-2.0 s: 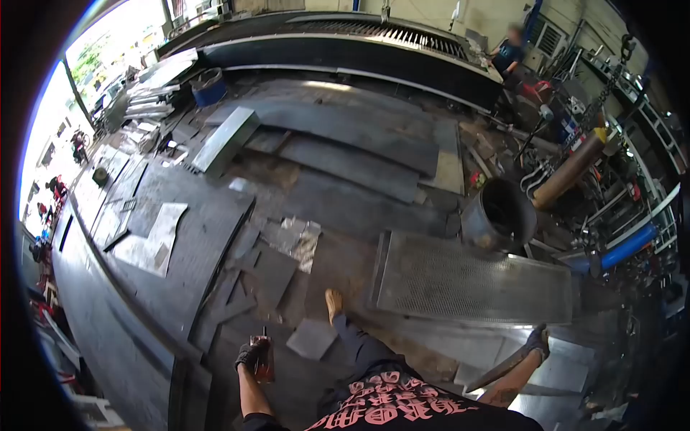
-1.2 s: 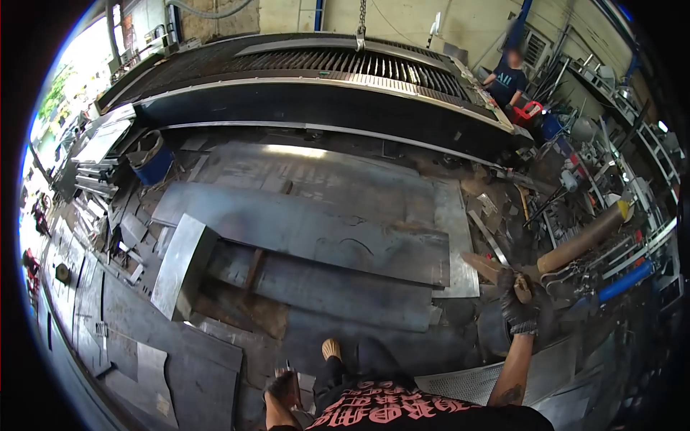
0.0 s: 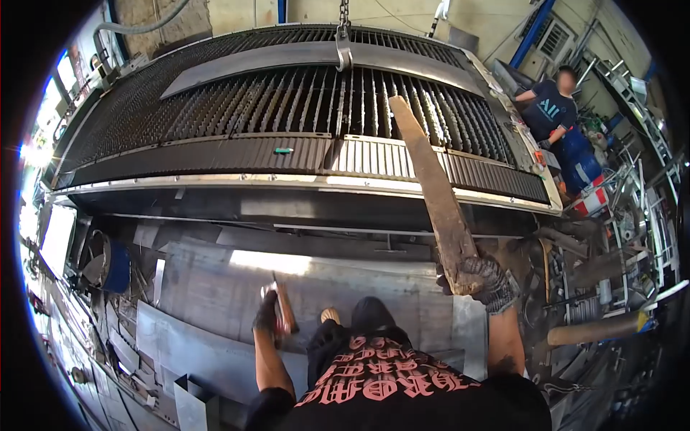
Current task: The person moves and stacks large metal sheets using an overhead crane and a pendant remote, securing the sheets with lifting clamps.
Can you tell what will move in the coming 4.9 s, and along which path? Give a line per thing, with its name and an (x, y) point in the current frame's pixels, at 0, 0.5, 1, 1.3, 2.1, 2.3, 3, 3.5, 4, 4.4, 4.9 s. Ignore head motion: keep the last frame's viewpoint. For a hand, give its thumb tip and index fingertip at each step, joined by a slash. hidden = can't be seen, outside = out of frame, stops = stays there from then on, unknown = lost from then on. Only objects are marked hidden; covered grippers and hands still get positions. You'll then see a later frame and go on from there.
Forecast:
wooden plank: (434, 189) (414, 113) (394, 109) (389, 115) (378, 90) (373, 88) (371, 84) stops
orange crane remote: (281, 309) (366, 151) (388, 115) (387, 115) (364, 102) (360, 114) (348, 121) (345, 122) (338, 121) (339, 123) (319, 134)
left hand: (272, 294)/(283, 294) (354, 132)/(364, 137) (385, 104)/(390, 110) (382, 106)/(389, 110) (355, 98)/(362, 100) (354, 109)/(360, 114) (340, 113)/(344, 121) (334, 117)/(344, 120) (323, 115)/(334, 118) (323, 117)/(334, 119) (308, 128)/(315, 134)
right hand: (469, 264)/(458, 248) (440, 143)/(432, 146) (425, 155)/(428, 149) (417, 162)/(424, 153) (388, 104)/(390, 96) (384, 103)/(387, 94) (381, 97)/(385, 92) stops

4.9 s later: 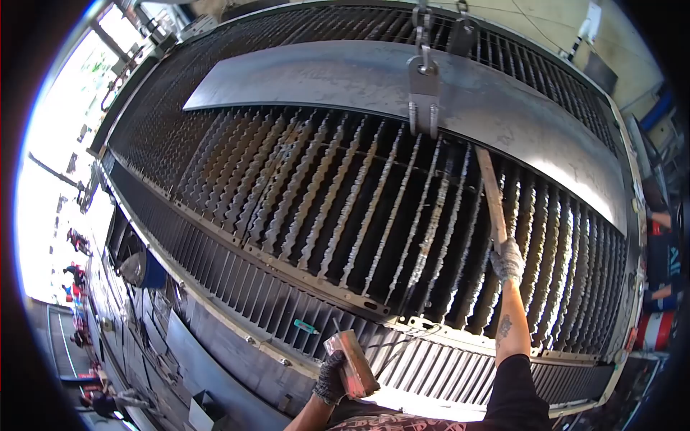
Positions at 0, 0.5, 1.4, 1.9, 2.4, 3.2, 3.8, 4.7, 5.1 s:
orange crane remote: (353, 363) (300, 314) (270, 289) (261, 276) (269, 283) (262, 300) (326, 390) outside outside
steel lifting clamp: (424, 97) (424, 97) (351, 72) (347, 65) (340, 54) (313, 46) stops
left hand: (334, 352)/(350, 345) (292, 297)/(311, 303) (278, 258)/(296, 264) (279, 246)/(295, 253) (274, 250)/(290, 257) (246, 276)/(270, 279) (326, 376)/(333, 364) outside outside
right hand: (495, 254)/(508, 243) (445, 181)/(476, 160) (324, 88)/(357, 73) (324, 83)/(360, 66) (315, 73)/(351, 55) (361, 260)/(373, 251) (314, 412)/(335, 388) outside outside

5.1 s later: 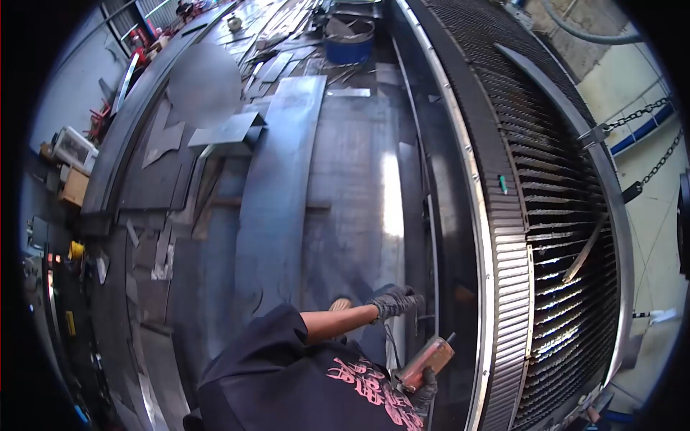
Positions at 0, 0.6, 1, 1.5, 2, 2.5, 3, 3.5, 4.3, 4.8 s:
orange crane remote: (426, 363) (396, 429) outside outside outside outside outside outside outside outside
long steel sheet: (604, 172) (604, 172) (604, 172) (604, 172) (604, 172) (467, 422) (437, 408) (418, 399) (337, 409) outside
left hand: (421, 299)/(413, 302) (375, 369)/(373, 371) (356, 412)/(353, 407) (331, 404)/(330, 400) outside outside outside/(335, 429) outside outside outside
right hand: (433, 370)/(429, 362) outside/(402, 425) outside outside outside outside outside outside outside outside

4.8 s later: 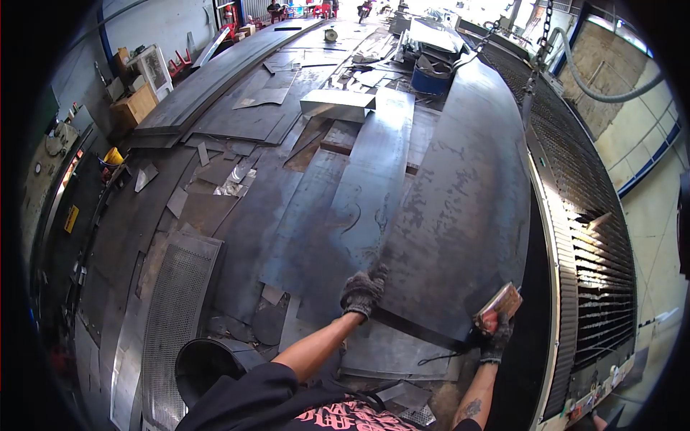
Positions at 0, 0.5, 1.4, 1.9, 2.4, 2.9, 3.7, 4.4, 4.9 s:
orange crane remote: (498, 308) (482, 297) (469, 294) (462, 294) (444, 297) (412, 302) (389, 314) (414, 326) (433, 328)
long steel sheet: (469, 189) (449, 192) (421, 174) (406, 169) (385, 175) (354, 175) (348, 170) (370, 187) (388, 204)
left hand: (384, 269)/(370, 281) (357, 260)/(342, 269) (329, 269)/(321, 280) (309, 276)/(303, 286) (280, 278)/(276, 287) (259, 281)/(257, 291) (273, 291)/(270, 295) (314, 307)/(306, 314) (335, 308)/(328, 313)
right hand: (506, 313)/(507, 306) (491, 299)/(489, 294) (476, 296)/(473, 289) (469, 297)/(459, 292) (458, 283)/(444, 282) (423, 292)/(415, 288) (400, 309)/(396, 303) (425, 320)/(420, 316) (443, 322)/(436, 320)

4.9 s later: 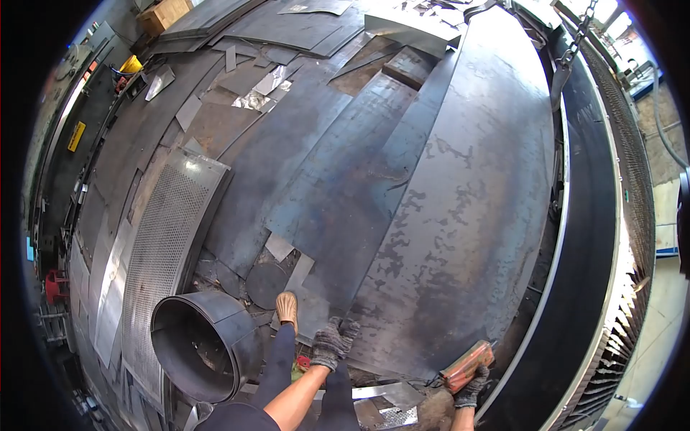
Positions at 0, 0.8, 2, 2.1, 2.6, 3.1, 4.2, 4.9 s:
orange crane remote: (467, 366) (466, 361) (461, 352) stops
long steel sheet: (474, 183) (468, 200) (464, 194) (467, 196) (468, 198) (464, 208) (467, 200) (461, 200)
left hand: (357, 325)/(345, 322) (367, 316)/(355, 315) (365, 307)/(349, 306) stops
right hand: (482, 366)/(474, 356) (480, 360)/(471, 352) (478, 348)/(462, 341) (478, 347)/(461, 340) (478, 345)/(460, 339) (475, 348)/(460, 342) (478, 350)/(467, 342) (478, 350)/(468, 343)

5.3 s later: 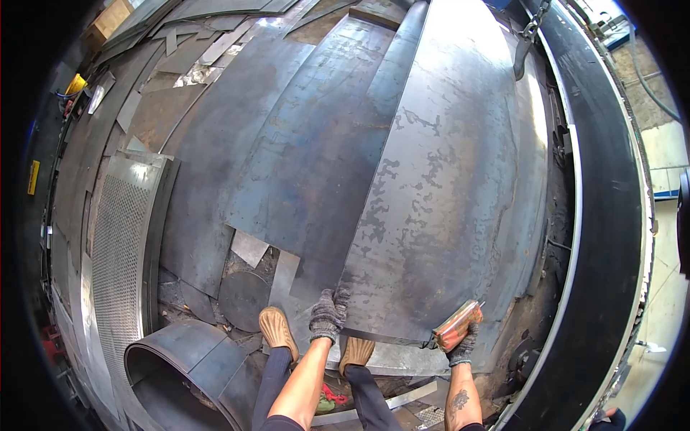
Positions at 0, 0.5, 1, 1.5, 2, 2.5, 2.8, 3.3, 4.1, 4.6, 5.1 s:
orange crane remote: (457, 325) (454, 325) (449, 327) (466, 373) (436, 374) outside outside outside outside outside outside
long steel sheet: (442, 162) (447, 150) (448, 158) (481, 73) stops
left hand: (346, 292)/(333, 295) (344, 289)/(330, 293) (340, 286)/(327, 291) (311, 399)/(300, 384) (83, 356)/(94, 357) (95, 98)/(104, 117) (162, 1)/(165, 8) outside outside outside outside
right hand: (475, 323)/(463, 313) (475, 321)/(464, 311) (471, 323)/(455, 313) (485, 361)/(468, 346) (463, 291)/(383, 313) outside outside outside outside outside outside

